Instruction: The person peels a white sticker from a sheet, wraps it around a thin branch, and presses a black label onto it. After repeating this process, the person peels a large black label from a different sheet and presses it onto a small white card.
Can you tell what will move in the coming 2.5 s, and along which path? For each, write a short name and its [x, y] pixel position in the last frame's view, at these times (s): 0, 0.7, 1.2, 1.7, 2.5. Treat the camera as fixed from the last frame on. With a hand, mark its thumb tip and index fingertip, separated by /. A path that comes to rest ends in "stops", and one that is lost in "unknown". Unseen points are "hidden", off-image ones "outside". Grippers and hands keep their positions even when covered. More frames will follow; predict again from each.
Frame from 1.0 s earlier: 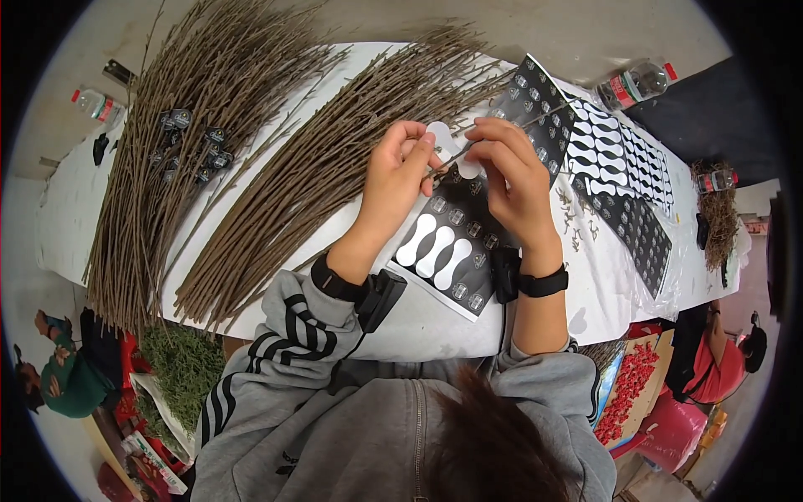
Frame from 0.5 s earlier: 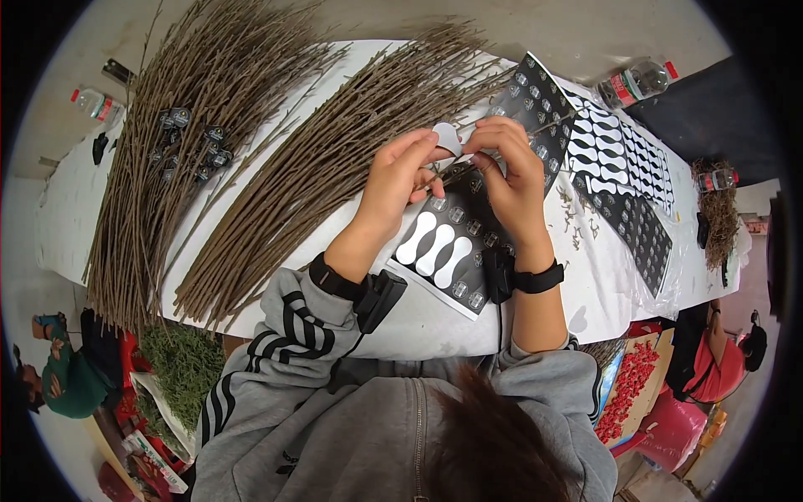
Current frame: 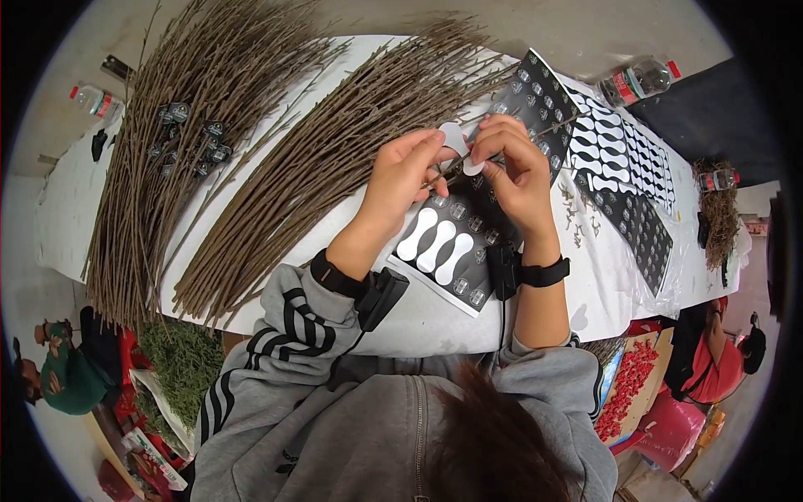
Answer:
right hand: [484, 168]/[481, 161] [483, 168]/[481, 161] [468, 149]/[472, 141] [470, 165]/[477, 161] [467, 144]/[469, 140]

